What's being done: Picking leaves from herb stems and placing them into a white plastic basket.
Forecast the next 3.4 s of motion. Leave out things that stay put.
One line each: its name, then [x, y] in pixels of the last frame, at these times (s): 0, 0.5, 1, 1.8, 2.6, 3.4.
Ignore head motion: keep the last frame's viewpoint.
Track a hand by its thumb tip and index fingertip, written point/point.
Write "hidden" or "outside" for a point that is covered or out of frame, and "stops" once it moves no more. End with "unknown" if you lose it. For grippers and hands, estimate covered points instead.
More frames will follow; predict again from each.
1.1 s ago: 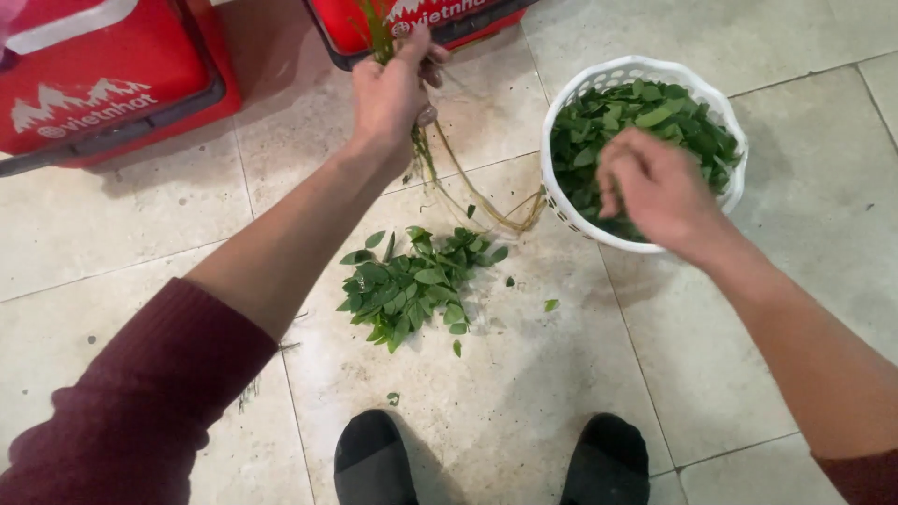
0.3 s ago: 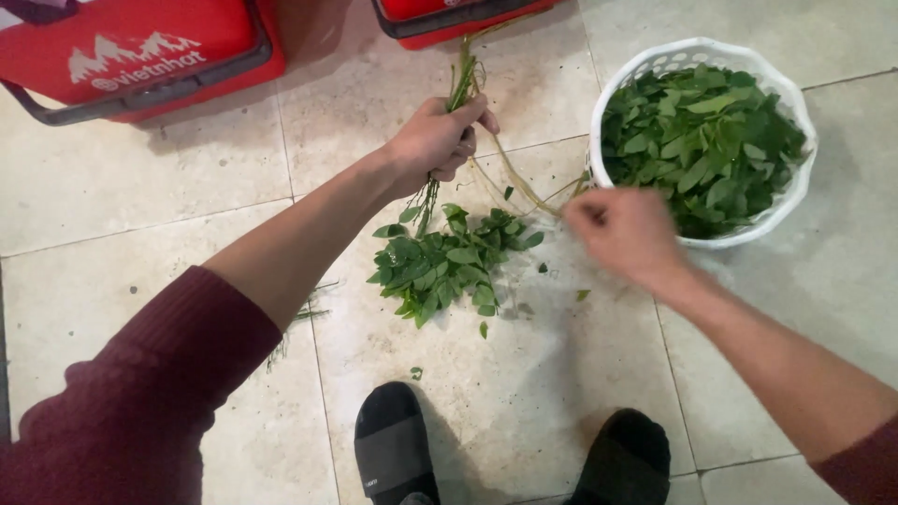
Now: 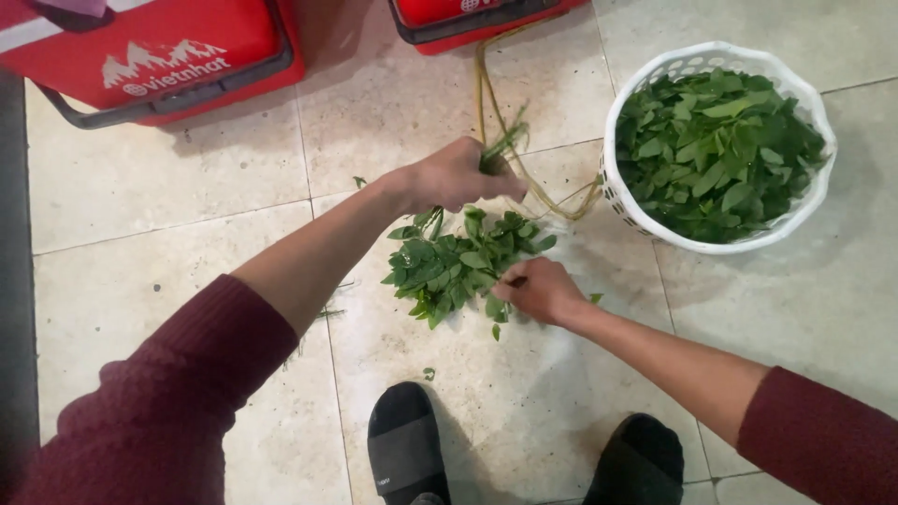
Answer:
bundle of stripped herb stems: [474, 168] [516, 171] [511, 132] [621, 144] [450, 76] [437, 167]
leafy herb sprig: [497, 292] [557, 221] [659, 173] [698, 152] [783, 102] hidden
left hand: [518, 191]/[512, 198] [547, 217]/[530, 216] [557, 169]/[547, 182] [715, 132]/[671, 163] [458, 34]/[474, 64] [488, 172]/[474, 190]
right hand: [491, 294]/[497, 287] [582, 211]/[584, 179] [657, 158]/[655, 149] [729, 95]/[699, 106] [754, 89]/[745, 88] [508, 238]/[513, 230]

